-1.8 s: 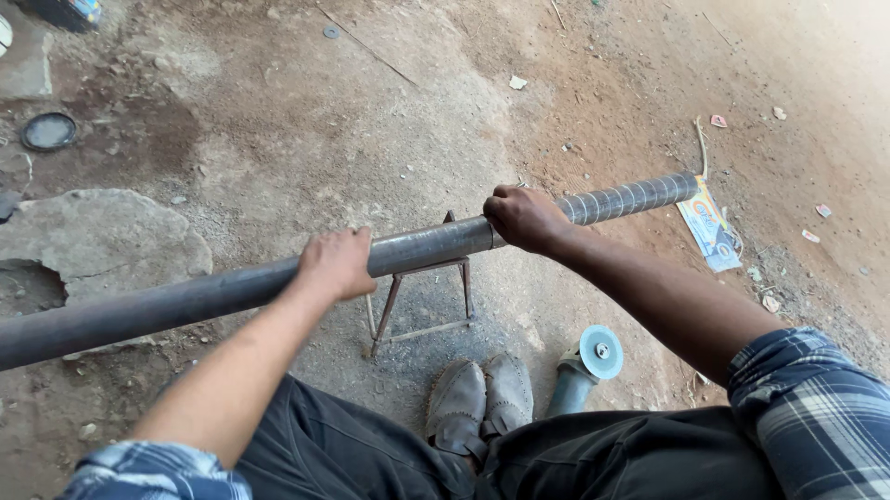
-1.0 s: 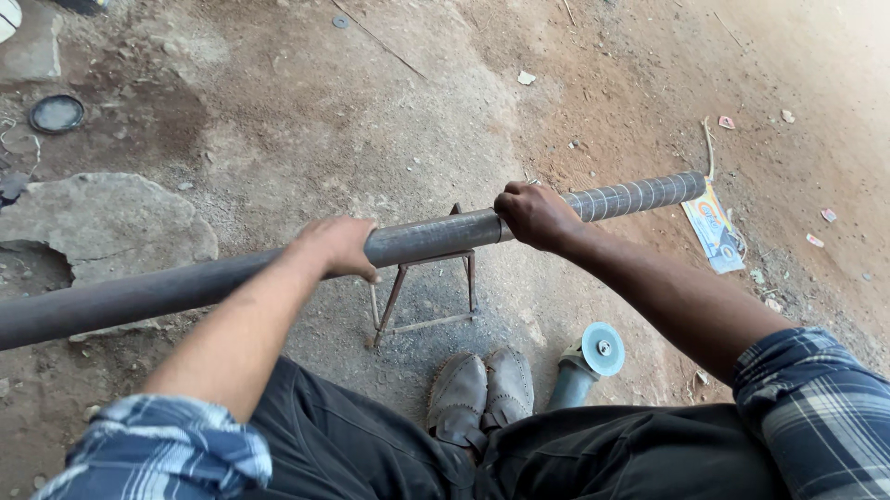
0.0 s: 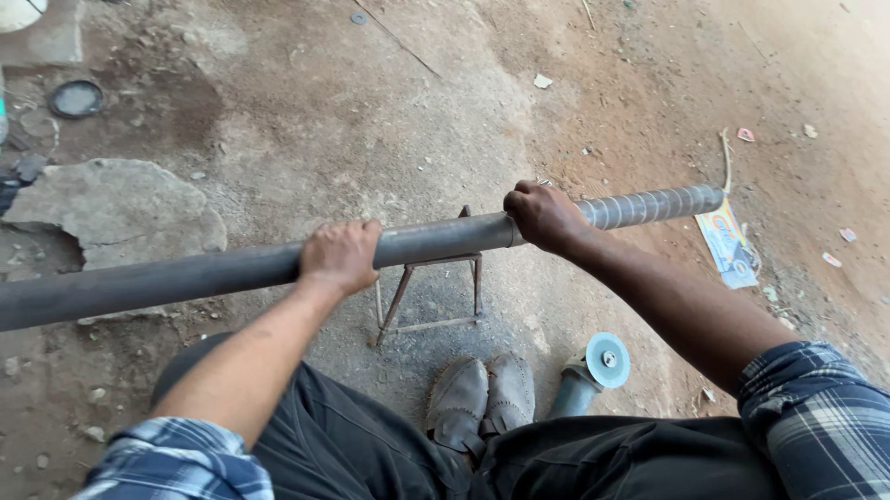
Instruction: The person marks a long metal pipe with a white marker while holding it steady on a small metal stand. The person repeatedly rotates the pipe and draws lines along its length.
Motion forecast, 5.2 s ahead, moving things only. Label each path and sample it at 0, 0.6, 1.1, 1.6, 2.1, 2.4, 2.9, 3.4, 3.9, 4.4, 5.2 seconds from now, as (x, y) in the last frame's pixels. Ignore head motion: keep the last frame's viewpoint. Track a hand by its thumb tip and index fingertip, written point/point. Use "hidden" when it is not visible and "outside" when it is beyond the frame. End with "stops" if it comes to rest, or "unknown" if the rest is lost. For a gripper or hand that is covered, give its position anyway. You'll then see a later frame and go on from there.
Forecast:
long metal pipe: (395, 246) (394, 246) (388, 244) (397, 246) (396, 246) (389, 240) (393, 244) (396, 244) (417, 243) (419, 230) (423, 233)
small white marker: hidden hidden hidden hidden hidden hidden hidden hidden (635, 164) (663, 167) (715, 202)
left hand: (368, 270)/(366, 240) (366, 277)/(360, 247) (367, 282)/(360, 246) (369, 273)/(366, 240) (357, 243)/(368, 225) (365, 278)/(360, 240) (362, 269)/(361, 239) (362, 238)/(373, 216) (443, 275)/(422, 207) (522, 249)/(504, 208) (507, 233)/(494, 213)
right hand: (508, 208)/(507, 210) (511, 211)/(509, 212) (508, 209)/(508, 211) (512, 207)/(513, 210) (514, 202)/(514, 204) (511, 207)/(511, 207) (514, 207)/(515, 207) (513, 200)/(516, 204) (639, 164)/(637, 163) (669, 168)/(670, 167) (718, 207)/(724, 205)

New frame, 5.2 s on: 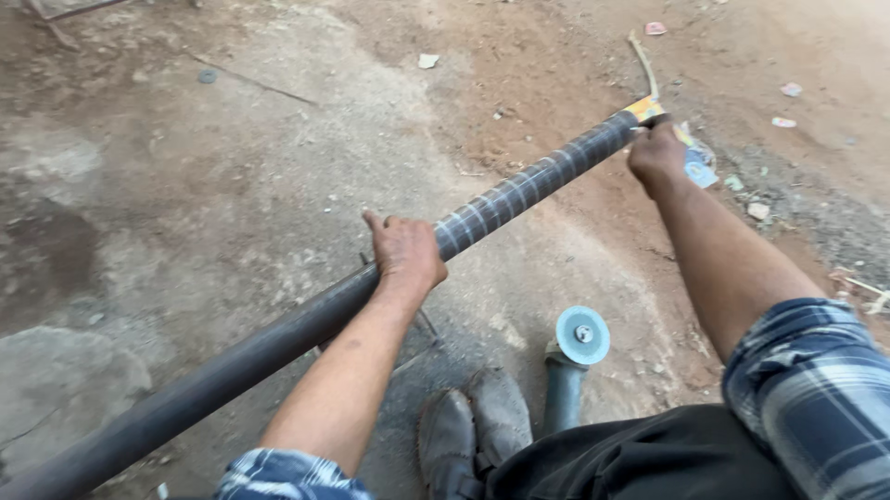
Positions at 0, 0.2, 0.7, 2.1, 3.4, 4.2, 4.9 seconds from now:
small white marker: (637, 129) (622, 140) (636, 141) (596, 155) (573, 182) hidden hidden
left hand: (431, 262)/(411, 245) (430, 270)/(411, 247) (410, 291)/(392, 274) (429, 296)/(399, 241) (428, 291)/(401, 240) stops
right hand: (641, 134)/(647, 129) (628, 137)/(631, 137) (639, 138)/(644, 136) (599, 158)/(602, 149) (561, 186)/(554, 171) (538, 201)/(530, 189) (512, 215)/(507, 207)

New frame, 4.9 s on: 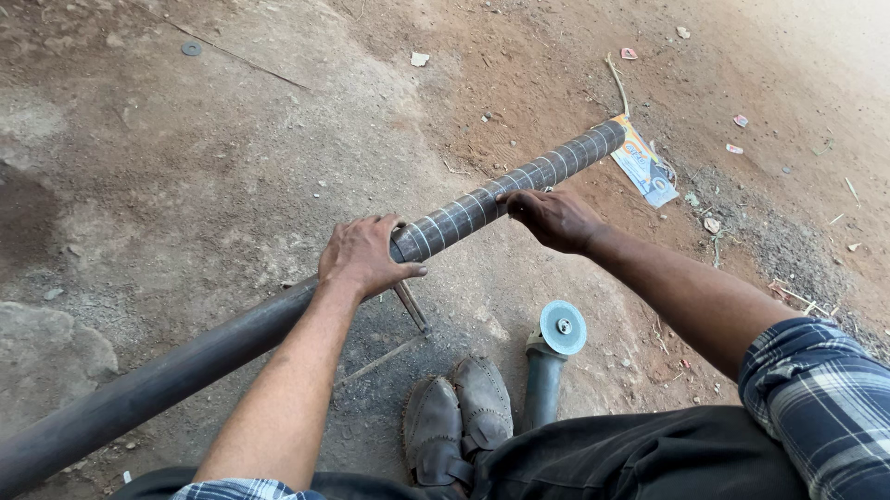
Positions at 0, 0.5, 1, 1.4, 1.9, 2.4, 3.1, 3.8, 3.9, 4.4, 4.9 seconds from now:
left hand: (425, 279)/(398, 225) (427, 277)/(400, 224) (428, 276)/(398, 222) (430, 276)/(396, 219) (429, 275)/(397, 220) (430, 275)/(398, 224) (419, 270)/(394, 243) (434, 265)/(403, 218) (437, 263)/(404, 220) (434, 276)/(400, 208) (431, 261)/(400, 229)
right hand: (511, 212)/(506, 204) (500, 225)/(500, 220) (488, 239)/(486, 235) (476, 251)/(472, 242) (466, 255)/(455, 246) (449, 260)/(443, 257) (502, 144)/(493, 148) (500, 141)/(501, 138) stops

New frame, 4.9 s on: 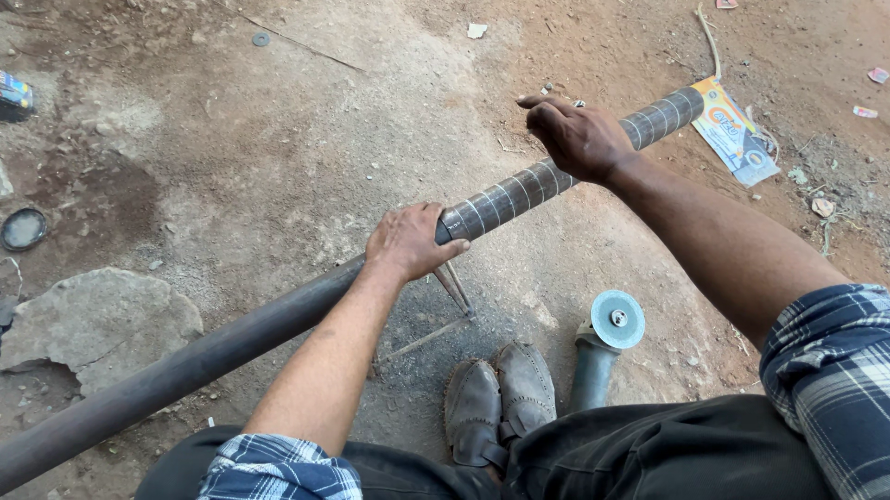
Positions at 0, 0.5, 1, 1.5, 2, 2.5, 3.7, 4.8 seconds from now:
left hand: (467, 251)/(438, 219) (466, 248)/(438, 219) (463, 256)/(436, 209) (466, 259)/(435, 210) (459, 250)/(435, 234) (460, 247)/(438, 236) (454, 257)/(431, 222) (443, 240)/(437, 245)
right hand: (532, 125)/(535, 118) (532, 123)/(535, 120) (533, 121)/(535, 119) (527, 123)/(532, 118) (527, 119)/(532, 118) (529, 118)/(533, 119) (525, 113)/(530, 111) (513, 114)/(517, 112)

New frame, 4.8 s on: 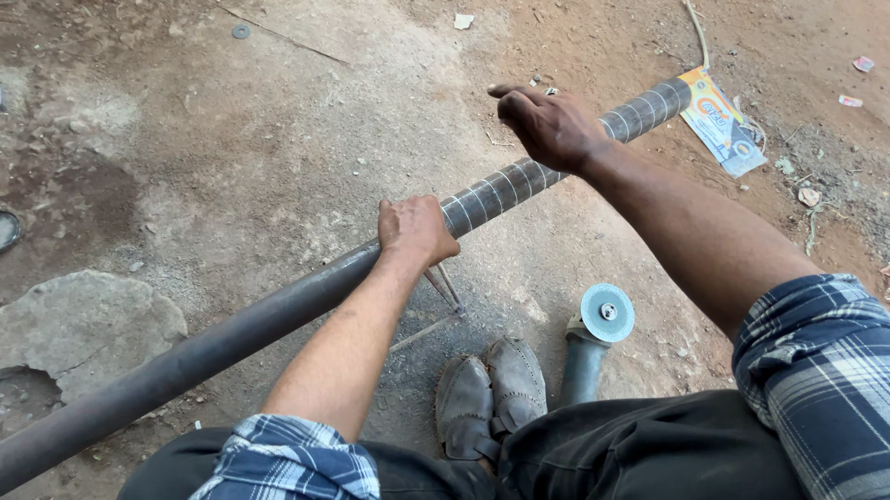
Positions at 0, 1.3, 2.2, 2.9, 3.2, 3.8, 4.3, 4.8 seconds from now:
small white marker: hidden hidden (696, 96) (699, 90) (698, 89) (695, 93) (691, 93) (728, 94)
left hand: (434, 239)/(428, 244) (446, 259)/(431, 244) (446, 258)/(427, 244) (445, 263)/(425, 240) stops
right hand: (504, 110)/(507, 107) (695, 98)/(700, 99) (710, 93)/(717, 96) (709, 94)/(720, 96) (707, 90)/(715, 89) (704, 93)/(715, 93) (700, 91)/(704, 93) (735, 94)/(739, 100)

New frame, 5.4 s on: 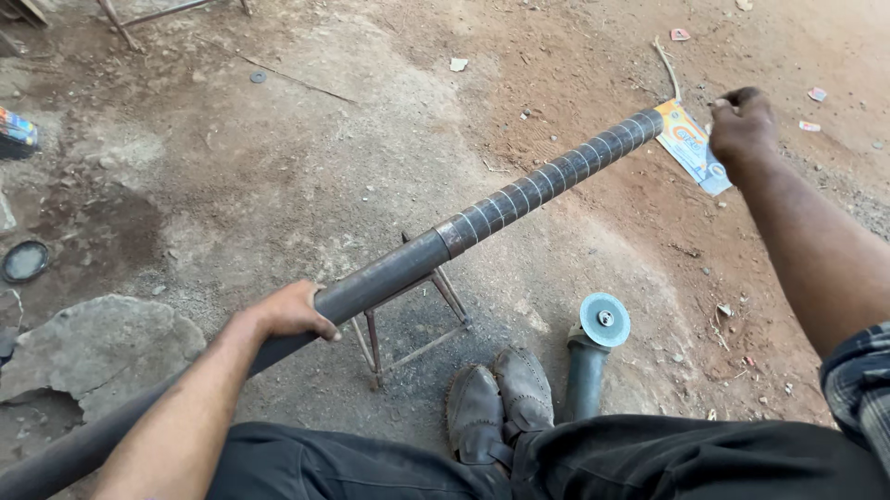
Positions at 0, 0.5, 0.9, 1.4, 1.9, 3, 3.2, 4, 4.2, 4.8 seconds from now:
long metal pipe: (367, 285) (362, 286) (364, 287) (350, 291) (354, 291) (371, 293) (359, 294) (344, 291) stops
small white marker: (716, 103) (653, 99) hidden hidden hidden hidden hidden hidden hidden hidden
left hand: (339, 342)/(337, 309) (327, 345)/(318, 297) (331, 329)/(312, 285) (342, 324)/(317, 288) (343, 318)/(318, 294) (342, 331)/(325, 297) (351, 326)/(326, 290) (332, 334)/(321, 301) (328, 332)/(317, 300) (324, 331)/(311, 296)
right hand: (715, 103)/(721, 105) (639, 92)/(641, 95) (529, 141)/(528, 139) (440, 211)/(440, 212) (444, 215)/(445, 217) (452, 229)/(449, 227) (448, 219)/(448, 219) (438, 214)/(439, 214) stops

